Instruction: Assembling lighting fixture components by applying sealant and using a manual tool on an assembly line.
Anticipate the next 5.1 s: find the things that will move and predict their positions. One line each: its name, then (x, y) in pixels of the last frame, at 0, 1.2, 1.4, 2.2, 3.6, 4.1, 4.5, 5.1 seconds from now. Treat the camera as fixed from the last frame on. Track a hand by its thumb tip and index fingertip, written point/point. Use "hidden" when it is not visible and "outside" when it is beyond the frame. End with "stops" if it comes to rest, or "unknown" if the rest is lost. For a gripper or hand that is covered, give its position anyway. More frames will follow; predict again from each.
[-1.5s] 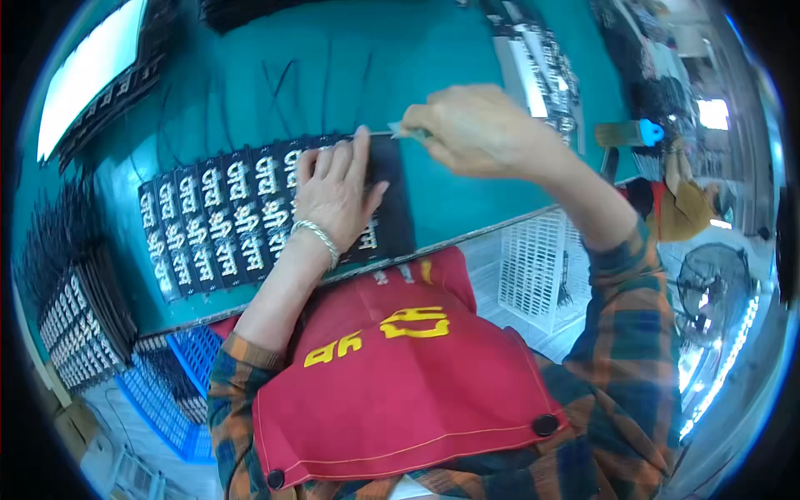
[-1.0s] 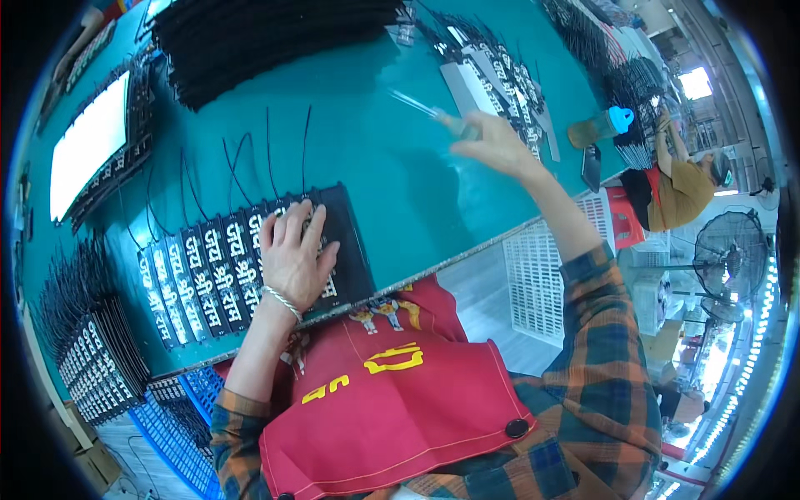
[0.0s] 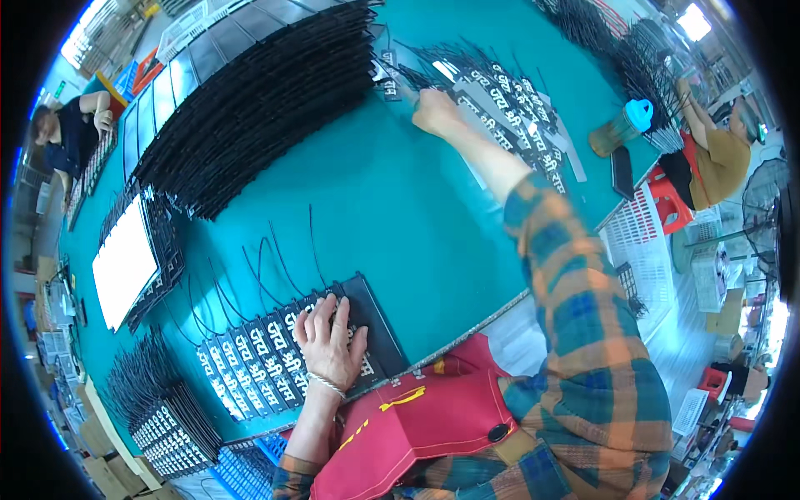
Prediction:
green-handled screwdriver: hidden (562, 181) (563, 183) (445, 140) (357, 281) (349, 261) (383, 282) (373, 286)
black slotted tray filled with strips: (298, 351) (298, 351) (298, 351) (277, 357) (275, 362) (275, 351) stops
lettered LED strip with wire: (401, 85) (425, 155) (445, 195) (470, 190) (340, 333) (348, 327) stops
left hand: (359, 331)/(344, 300) (476, 234)/(454, 188) (499, 277)/(482, 233) (398, 335)/(375, 302) (338, 335)/(305, 306) (361, 340)/(347, 313) (367, 323)/(348, 311) (361, 309)/(338, 274)
right hand: (421, 112)/(426, 107) (550, 194)/(558, 187) (550, 194)/(558, 189) (461, 172)/(468, 153) (335, 294)/(323, 263) (359, 293)/(349, 260) (407, 302)/(389, 272) (398, 296)/(377, 285)

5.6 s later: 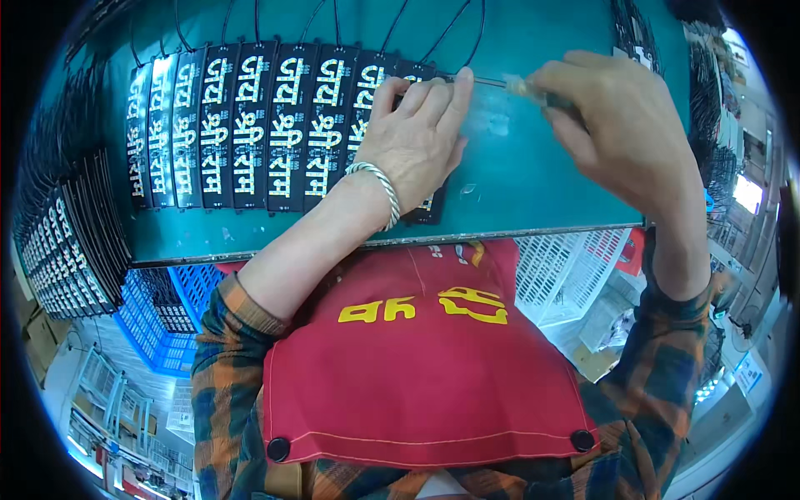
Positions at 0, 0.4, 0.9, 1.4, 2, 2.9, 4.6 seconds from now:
green-handled screwdriver: (525, 87) (518, 90) (535, 105) (567, 228) (505, 200) (489, 186) (173, 155)
black slotted tray filled with strips: (290, 130) (282, 127) (276, 130) (289, 136) (289, 136) (281, 130) (54, 321)
lettered LED strip with wire: (438, 152) (439, 155) (439, 159) (434, 157) (434, 157) (429, 145) (136, 161)
left hand: (458, 140)/(472, 72) (459, 140)/(465, 71) (457, 130)/(465, 69) (494, 285)/(512, 247) (462, 299)/(480, 257) (165, 137)/(133, 130) (44, 297)/(42, 288)
right hand: (561, 101)/(544, 82) (538, 92)/(535, 68) (562, 103)/(558, 79) (619, 182)/(611, 164) (505, 142)/(498, 132) (472, 120)/(462, 103) (85, 127)/(101, 104)

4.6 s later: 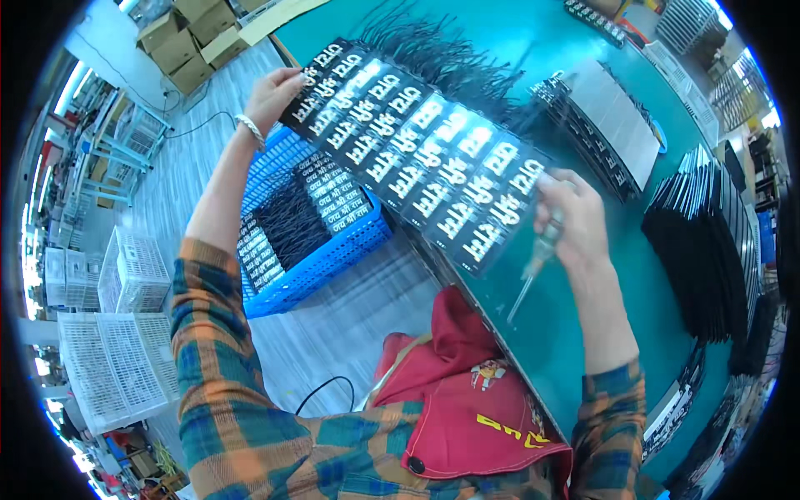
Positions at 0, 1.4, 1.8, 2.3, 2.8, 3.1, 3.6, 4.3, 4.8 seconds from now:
green-handled screwdriver: (541, 252) (531, 277) (591, 377) hidden hidden hidden hidden (631, 437) (584, 367)
black slotted tray filled with strips: (412, 144) (373, 129) (390, 133) stops
black slotted tray: hidden hidden hidden (746, 264) (740, 240) (742, 215) (590, 360) (576, 356) (569, 379)
lettered LED strip with wire: (506, 212) (443, 183) hidden hidden hidden hidden hidden hidden hidden
lettered LED strip with wire: hidden hidden hidden hidden hidden (664, 397) (662, 398) (652, 395) (583, 316)
left hand: (302, 82)/(302, 76) (296, 77)/(288, 79) (461, 63)/(461, 33) (693, 204)/(682, 182) (706, 178)/(681, 141) (730, 139)/(718, 128) (523, 280)/(520, 272) (539, 313)/(568, 282) (542, 343)/(557, 311)
right hand: (543, 178)/(545, 180) (520, 230)/(524, 213) (621, 341)/(618, 336) (645, 404)/(656, 409) (643, 413)/(644, 416) (642, 401)/(648, 403) (645, 397)/(647, 396) (654, 405)/(672, 387) (591, 333)/(621, 291)

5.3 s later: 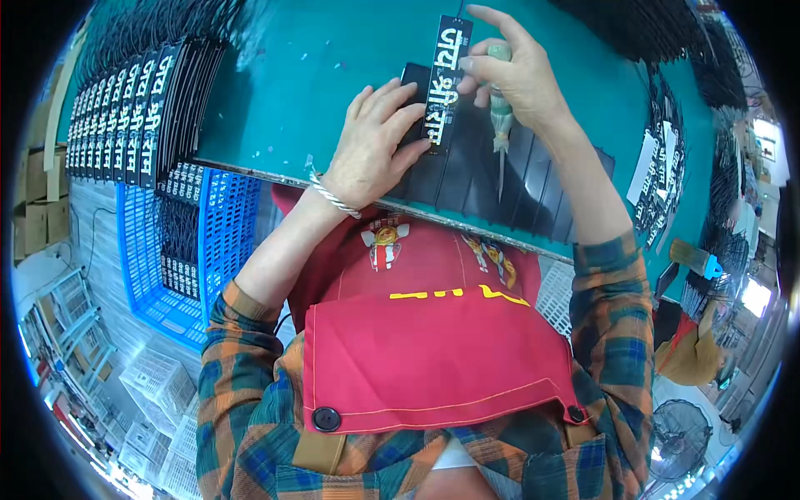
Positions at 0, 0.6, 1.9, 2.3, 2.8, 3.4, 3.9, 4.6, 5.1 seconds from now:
green-handled screwdriver: (501, 120) (495, 122) (479, 135) (537, 71) (515, 137) (491, 103) (483, 87) (607, 123) (641, 140)
black slotted tray: (500, 169) (481, 160) (494, 170) (489, 153) (486, 156) (487, 153) (483, 155) (485, 182) (522, 168)
lettered LED strip with wire: (444, 85) (424, 102) (415, 84) (404, 133) (404, 136) (404, 136) (406, 138) (394, 134) (386, 131)
right hand: (465, 59)/(466, 20) (462, 49)/(461, 34) (440, 77)/(435, 62) (578, 21)/outside (546, 147)/(551, 137) (512, 127)/(508, 99) (513, 107)/(496, 85) (480, 104)/(475, 86) (628, 159)/(636, 155)

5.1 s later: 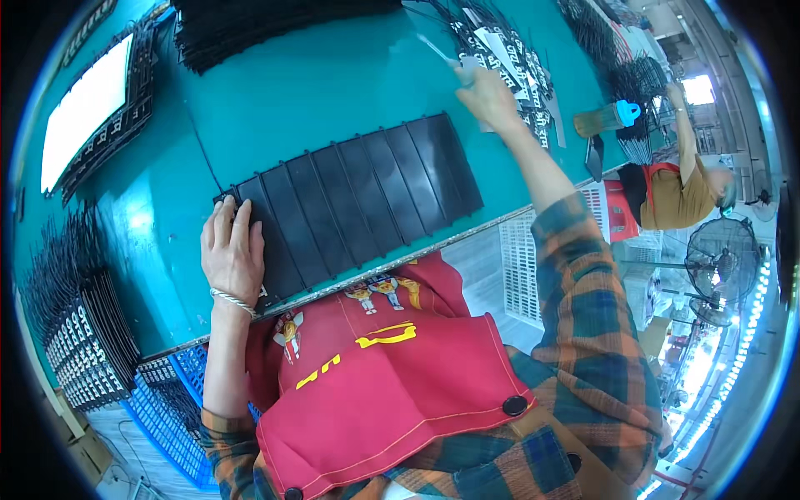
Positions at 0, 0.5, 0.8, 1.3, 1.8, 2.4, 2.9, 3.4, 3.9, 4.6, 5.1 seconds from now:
green-handled screwdriver: (460, 67) (409, 57) (365, 52) (349, 78) (301, 119) (284, 176) (300, 167) (321, 170) (310, 177) (277, 172) (274, 176)
black slotted tray: (352, 200) (347, 209) (340, 204) (336, 208) (334, 223) (328, 227) (332, 214) (333, 216) (323, 220) (313, 221) (312, 223)
lettered LED strip with wire: hidden hidden (376, 104) (405, 110) (286, 177) (278, 236) (282, 242) (285, 241) (280, 244) stops
left hand: (251, 226)/(243, 202) (259, 222)/(251, 200) (262, 220)/(253, 198) (261, 219)/(250, 199) (264, 213)/(247, 191) (263, 211)/(227, 179) (269, 218)/(265, 195) (281, 227)/(276, 197) (288, 221)/(269, 177) stops
right hand: (461, 95)/(467, 84) (483, 76)/(479, 48) (374, 100)/(364, 68) (375, 87)/(373, 74) (289, 153)/(282, 90) (275, 206)/(258, 160) (323, 193)/(306, 153) (346, 189)/(328, 158) (337, 184)/(312, 168) (320, 164)/(280, 166) (316, 167)/(275, 172)

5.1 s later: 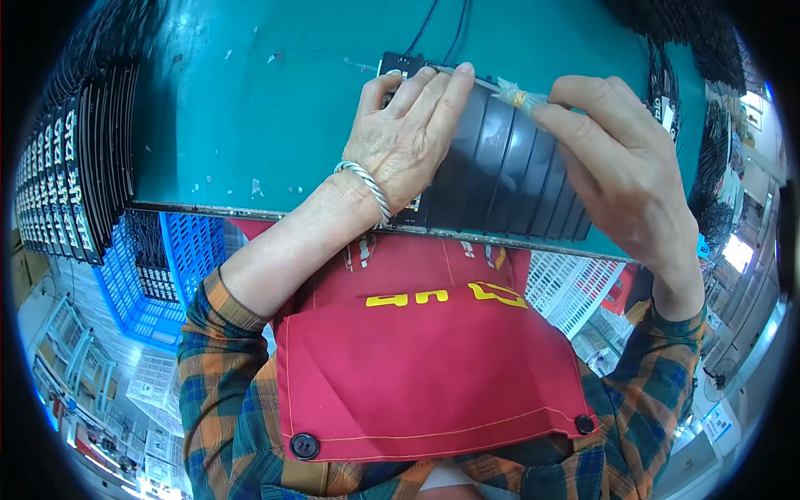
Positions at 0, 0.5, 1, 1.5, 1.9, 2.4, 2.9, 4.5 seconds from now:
green-handled screwdriver: (525, 101) (532, 106) (531, 109) (520, 85) (522, 72) (553, 137) (499, 190) hidden
black slotted tray: (479, 156) (477, 156) (478, 158) (475, 144) (492, 158) (482, 173) (497, 150) (494, 145)
lettered LED strip with wire: (420, 147) (419, 147) (421, 149) (421, 134) (422, 165) (417, 175) (421, 136) (421, 137)
left hand: (444, 126)/(471, 67) (442, 123)/(472, 70) (446, 125)/(473, 71) (442, 127)/(464, 62) (440, 118)/(457, 55) (430, 155)/(450, 82) (445, 121)/(455, 72) (505, 217)/(520, 177)
right hand: (572, 137)/(550, 110) (574, 146)/(561, 100) (573, 150)/(553, 103) (576, 119)/(544, 83) (577, 104)/(559, 82) (564, 173)/(565, 133) (521, 217)/(513, 189) (524, 221)/(511, 210)

